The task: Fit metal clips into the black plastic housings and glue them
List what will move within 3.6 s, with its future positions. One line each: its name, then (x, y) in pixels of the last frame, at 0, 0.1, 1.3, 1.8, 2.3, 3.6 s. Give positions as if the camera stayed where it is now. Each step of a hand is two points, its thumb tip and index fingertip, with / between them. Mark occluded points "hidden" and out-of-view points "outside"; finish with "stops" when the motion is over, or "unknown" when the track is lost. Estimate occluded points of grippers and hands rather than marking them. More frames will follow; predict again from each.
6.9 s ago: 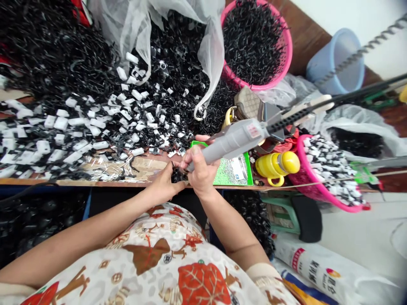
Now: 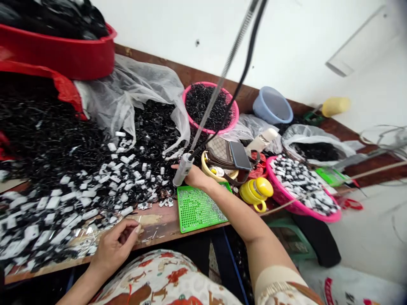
red plastic basket: (57, 53) (57, 53) (61, 44) (56, 46) (55, 66) (22, 217)
heap of black plastic housings: (54, 17) (54, 17) outside (30, 3) (31, 21) (55, 147)
left hand: (137, 231)/(136, 229) (137, 229)/(136, 229) (32, 26)/(38, 38) (10, 19)/(24, 34) (16, 50)/(17, 53) outside

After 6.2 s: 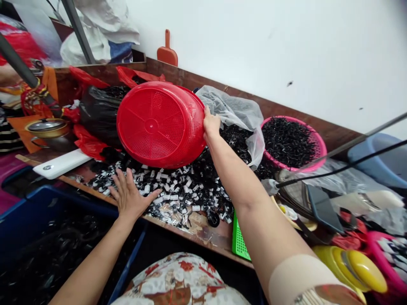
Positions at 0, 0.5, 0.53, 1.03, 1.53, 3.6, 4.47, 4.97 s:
red plastic basket: (162, 124) (162, 111) (163, 110) (179, 111) (191, 115) hidden (197, 83) (194, 80)
right hand: (206, 105)/(200, 118) (213, 115)/(205, 122) (214, 115)/(205, 121) (226, 120)/(215, 125) (230, 126)/(219, 129) unknown

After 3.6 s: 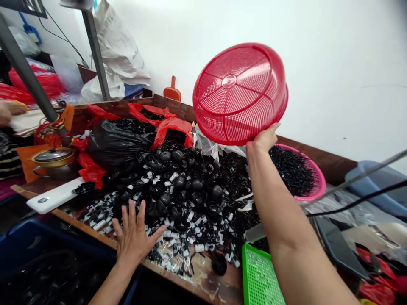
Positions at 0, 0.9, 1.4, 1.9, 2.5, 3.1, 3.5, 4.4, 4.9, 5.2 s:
red plastic basket: hidden (200, 117) (199, 115) (197, 114) (200, 127) stops

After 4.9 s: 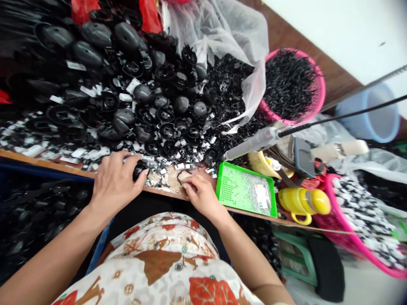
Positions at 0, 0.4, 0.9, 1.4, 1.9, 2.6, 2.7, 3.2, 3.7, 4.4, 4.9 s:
small white clip: hidden hidden (173, 160) (184, 177) (186, 181) (182, 181) (180, 179) (184, 183) (183, 182) (170, 184) (181, 180)
thin black plastic lever: hidden hidden (182, 177) (191, 174) (189, 179) (186, 181) (185, 181) (189, 181) (188, 181) (174, 186) (186, 181)
left hand: (145, 170)/(141, 156) (176, 170)/(178, 167) (177, 163)/(173, 156) (189, 183)/(185, 173) (189, 182)/(190, 177) (182, 187)/(188, 178) (178, 186)/(184, 175) (184, 189)/(186, 181) (183, 189)/(183, 182) (174, 190)/(176, 183) (138, 167)/(139, 159)
right hand: (187, 184)/(183, 182) (191, 187)/(187, 186) (186, 180)/(187, 180) (196, 174)/(194, 172) (191, 177)/(192, 175) (189, 180)/(189, 180) (189, 181)/(189, 184) (193, 183)/(193, 188) (191, 183)/(191, 187) (178, 193)/(172, 185) (181, 187)/(187, 177)

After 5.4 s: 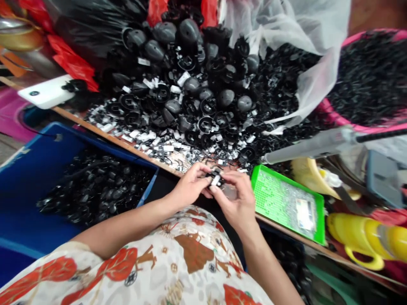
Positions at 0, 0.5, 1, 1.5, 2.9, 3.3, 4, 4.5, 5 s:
round black plastic housing: (213, 176) (200, 199) (216, 184) (199, 182) (205, 180) (200, 188) (203, 189) (200, 192) (198, 194)
thin black plastic lever: hidden hidden hidden hidden hidden hidden (210, 180) (202, 181) (201, 183)
left hand: (213, 179)/(211, 173) (208, 199)/(204, 191) (223, 185)/(220, 177) (208, 179)/(202, 171) (213, 182)/(208, 174) (208, 190)/(201, 181) (212, 194)/(207, 185) (210, 194)/(206, 186) (201, 186)/(202, 187)
right hand: (214, 186)/(221, 176) (202, 206)/(203, 190) (226, 182)/(222, 182) (231, 179)/(227, 166) (213, 183)/(215, 182) (216, 188)/(213, 180) (219, 173)/(217, 172) (209, 183)/(215, 193) (207, 185)/(213, 196)

